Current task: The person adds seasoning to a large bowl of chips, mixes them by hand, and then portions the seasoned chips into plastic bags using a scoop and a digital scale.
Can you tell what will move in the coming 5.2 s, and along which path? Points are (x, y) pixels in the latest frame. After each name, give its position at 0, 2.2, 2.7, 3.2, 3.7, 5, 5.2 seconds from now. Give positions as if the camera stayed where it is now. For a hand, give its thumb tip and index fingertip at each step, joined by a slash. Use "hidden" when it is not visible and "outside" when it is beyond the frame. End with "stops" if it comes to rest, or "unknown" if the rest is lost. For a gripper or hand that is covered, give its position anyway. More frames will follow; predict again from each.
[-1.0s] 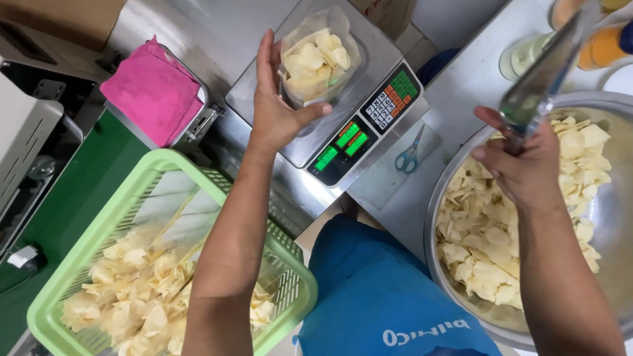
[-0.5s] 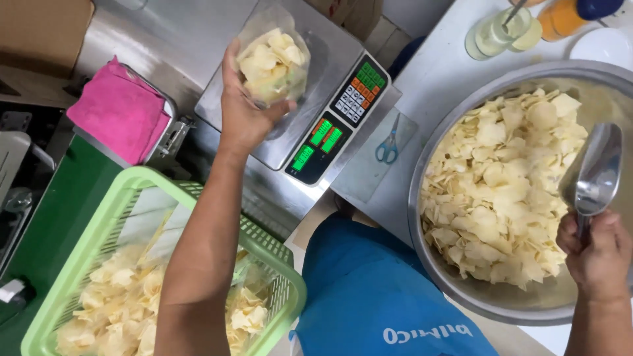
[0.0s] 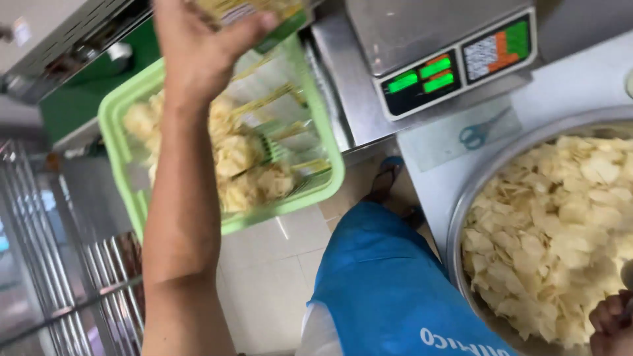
metal scoop: (627, 277) hidden outside outside outside outside (614, 252)
clear labeled plastic chip bag: hidden (171, 63) (439, 174) (563, 290) (571, 306) (504, 268) (484, 258)
clear plastic funnel cup: hidden hidden hidden (523, 250) (523, 250) (450, 192) (432, 185)

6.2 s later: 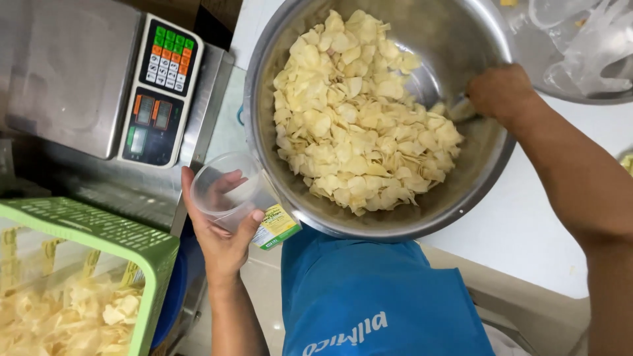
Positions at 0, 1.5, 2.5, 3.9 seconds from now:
metal scoop: (455, 112) (391, 137) (431, 173) outside
clear labeled plastic chip bag: (262, 216) (246, 227) (247, 214) (236, 218)
clear plastic funnel cup: (228, 188) (217, 199) (217, 186) (211, 199)
left hand: (260, 211)/(186, 169) (241, 219)/(168, 187) (236, 210)/(173, 170) (224, 213)/(161, 181)
right hand: (480, 96)/(480, 101) (397, 139)/(399, 136) (452, 169)/(460, 172) outside

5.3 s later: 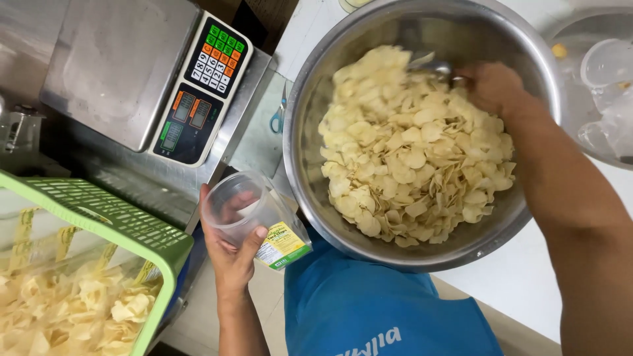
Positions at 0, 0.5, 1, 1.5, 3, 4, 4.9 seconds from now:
metal scoop: (433, 69) (447, 141) (483, 89) (439, 88) (500, 118) (509, 116) (417, 119)
clear labeled plastic chip bag: (272, 235) (284, 230) (280, 231) (283, 222) (356, 188) (288, 212) (281, 206)
clear plastic funnel cup: (238, 205) (251, 198) (244, 201) (250, 192) (374, 170) (266, 195) (259, 190)
left hand: (264, 229)/(205, 186) (277, 224)/(221, 175) (271, 228)/(211, 181) (275, 219)/(216, 171) (373, 204)/(326, 141) (293, 218)/(212, 183) (290, 211)/(198, 175)
right hand: (465, 80)/(449, 77) (516, 137)/(503, 149) (520, 115)/(510, 105) (471, 96)/(461, 92) (618, 132)/(580, 118) (532, 146)/(532, 134) (428, 120)/(423, 119)

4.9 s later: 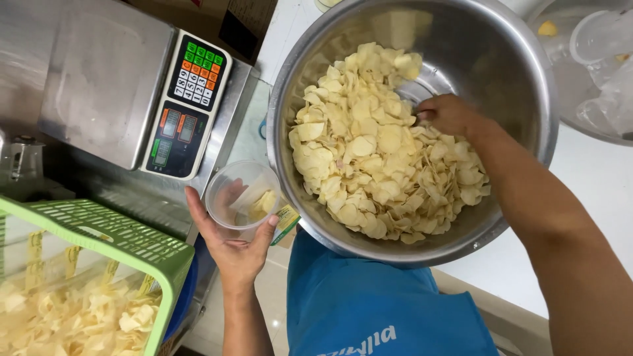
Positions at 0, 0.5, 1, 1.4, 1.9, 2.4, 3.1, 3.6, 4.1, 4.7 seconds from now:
metal scoop: (408, 111) (382, 125) (415, 151) (384, 167) (467, 101) (385, 103) (410, 161) (467, 158) (382, 123) (291, 136)
clear labeled plastic chip bag: (265, 210) (269, 214) (322, 192) (332, 188) (294, 208) (282, 215) (348, 195) (343, 186) (358, 219) (289, 206)
clear plastic funnel cup: (242, 196) (250, 200) (333, 186) (343, 177) (297, 203) (282, 210) (360, 190) (355, 183) (370, 223) (298, 201)
left hand: (275, 214)/(181, 186) (280, 215)/(186, 188) (343, 207)/(286, 160) (354, 201)/(290, 152) (319, 222)/(245, 184) (306, 223)/(220, 197) (362, 209)/(305, 157) (355, 203)/(292, 151) (357, 231)/(317, 180) (308, 223)/(250, 168)
right hand: (419, 111)/(415, 109) (428, 125)/(417, 123) (481, 148)/(462, 140) (472, 190)/(458, 178) (513, 115)/(513, 117) (399, 112)/(397, 109) (478, 160)/(462, 145) (545, 172)/(532, 150) (403, 180)/(411, 177) (331, 187)/(348, 198)

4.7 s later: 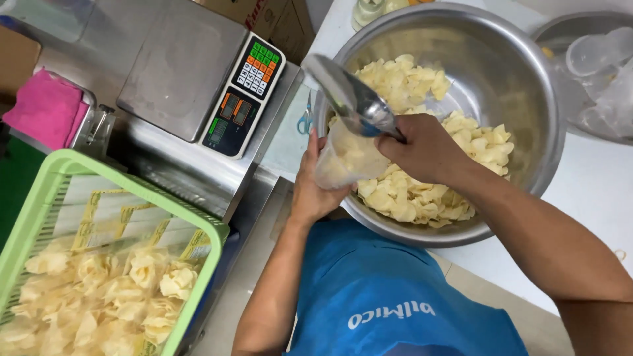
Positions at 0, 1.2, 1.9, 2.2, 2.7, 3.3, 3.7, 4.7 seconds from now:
metal scoop: (351, 96) (474, 108) (400, 104) (436, 97) (382, 124) (437, 87) (406, 95) (402, 105)
clear labeled plastic chip bag: (338, 166) (330, 157) (327, 159) (329, 154) (344, 153) (357, 133) (386, 145) (418, 158)
clear plastic funnel cup: (354, 150) (379, 132) stops
left hand: (353, 185)/(309, 129) (341, 179)/(304, 134) (341, 180)/(303, 138) (339, 177)/(301, 133) (346, 177)/(313, 122) (368, 165)/(328, 98) (405, 183)/(389, 126) (427, 195)/(408, 93)
right hand: (382, 142)/(396, 153) (501, 124)/(503, 123) (417, 113)/(414, 115) (467, 109)/(464, 109) (462, 110)/(419, 110) (449, 139)/(444, 131) (417, 137)/(403, 154) (410, 165)/(396, 142)

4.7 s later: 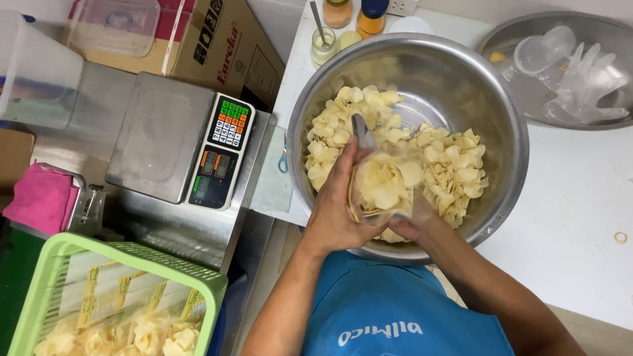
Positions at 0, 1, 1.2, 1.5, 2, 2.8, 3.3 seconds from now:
metal scoop: (363, 136) (464, 153) (461, 155) (439, 145) (425, 136) (441, 115) (386, 127)
clear labeled plastic chip bag: (384, 186) (112, 122) (125, 124) (119, 123) (115, 133) (133, 131) (176, 190)
left hand: (394, 224)/(354, 136) (149, 122)/(87, 122) (161, 126)/(103, 128) (158, 132)/(82, 131) (151, 145)/(53, 137) (168, 136)/(104, 137) (216, 195)/(133, 180)
right hand: (381, 191)/(366, 170) (465, 186)/(457, 199) (458, 189)/(450, 199) (437, 178)/(432, 190) (424, 170)/(420, 181) (470, 128)/(474, 133) (404, 127)/(404, 135)

